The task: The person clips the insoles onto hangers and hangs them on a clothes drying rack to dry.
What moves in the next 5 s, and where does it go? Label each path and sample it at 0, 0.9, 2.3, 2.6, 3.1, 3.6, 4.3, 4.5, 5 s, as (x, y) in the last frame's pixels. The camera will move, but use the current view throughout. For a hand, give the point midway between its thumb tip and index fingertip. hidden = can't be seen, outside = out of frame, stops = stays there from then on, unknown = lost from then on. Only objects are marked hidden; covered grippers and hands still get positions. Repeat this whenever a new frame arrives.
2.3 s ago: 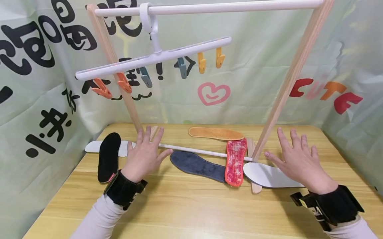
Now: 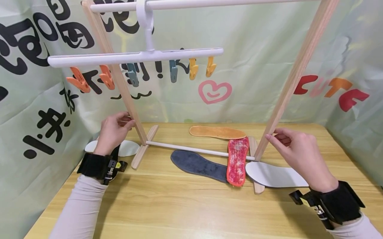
wooden drying rack: (199, 151) (206, 149) (211, 149) stops
left hand: (137, 119) (144, 122) (150, 127) stops
right hand: (273, 137) (281, 133) (286, 128) (284, 130) stops

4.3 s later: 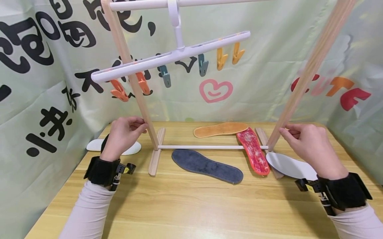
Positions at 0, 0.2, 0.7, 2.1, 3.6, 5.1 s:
black insole: (104, 145) (104, 145) (104, 145) (104, 145) (104, 145) (111, 156)
left hand: (150, 125) (150, 125) (150, 124) (126, 132) (103, 146) (103, 153)
right hand: (286, 131) (285, 131) (286, 131) (219, 141) (149, 160) (133, 157)

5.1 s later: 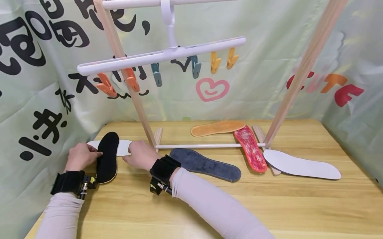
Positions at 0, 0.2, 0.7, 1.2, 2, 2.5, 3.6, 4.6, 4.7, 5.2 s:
black insole: (108, 157) (108, 157) (108, 157) (108, 157) (109, 157) (109, 157) (115, 156) (118, 155) stops
left hand: (99, 155) (100, 155) (100, 156) (101, 157) (102, 156) (102, 156) (110, 152) (115, 150) stops
right hand: (131, 158) (130, 158) (130, 161) (125, 165) (118, 169) (119, 167) (124, 166) (126, 163) stops

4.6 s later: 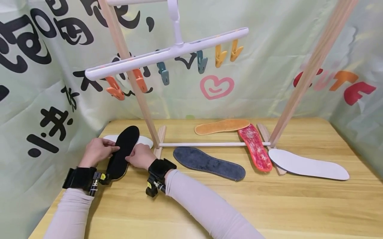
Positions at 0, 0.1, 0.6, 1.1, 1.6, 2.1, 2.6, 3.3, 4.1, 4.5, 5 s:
black insole: (123, 153) (123, 153) (123, 151) (123, 150) (125, 148) (126, 147) (128, 145) (129, 143) stops
right hand: (130, 161) (131, 161) (133, 159) (133, 156) (135, 156) (136, 153) (138, 151) (140, 148) (139, 145) (138, 144) (139, 141)

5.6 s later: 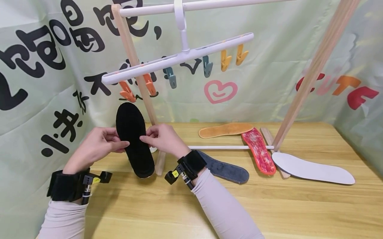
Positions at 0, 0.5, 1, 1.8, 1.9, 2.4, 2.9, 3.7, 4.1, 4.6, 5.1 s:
black insole: (135, 140) (137, 140) (141, 142) (148, 147) (149, 148) (152, 152) (157, 154) (156, 155) (151, 154) (147, 153) (143, 152)
left hand: (126, 145) (128, 146) (131, 148) (144, 151) (145, 152) (146, 156) (151, 158) (150, 154) (146, 153) (139, 152) (135, 151)
right hand: (145, 141) (147, 138) (151, 139) (161, 146) (161, 147) (164, 151) (169, 155) (168, 155) (158, 137) (142, 110) (122, 96)

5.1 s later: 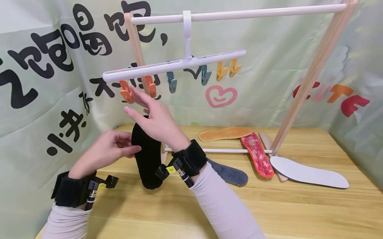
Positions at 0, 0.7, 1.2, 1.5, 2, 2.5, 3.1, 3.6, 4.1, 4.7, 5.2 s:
white hanger with colored clips: (187, 62) (188, 63) (189, 62) (193, 62) (204, 60) (203, 60) (201, 61) (200, 61) (200, 61) (200, 61) (204, 62)
black insole: (147, 153) (147, 152) (148, 152) (149, 152) (150, 150) (151, 147) (153, 142) (154, 140) stops
left hand: (139, 151) (139, 151) (141, 151) (141, 151) (143, 150) (144, 148) (147, 142) (149, 140) stops
right hand: (130, 97) (127, 87) (131, 87) (135, 87) (144, 86) (145, 86) (144, 86) (144, 87) (144, 88) stops

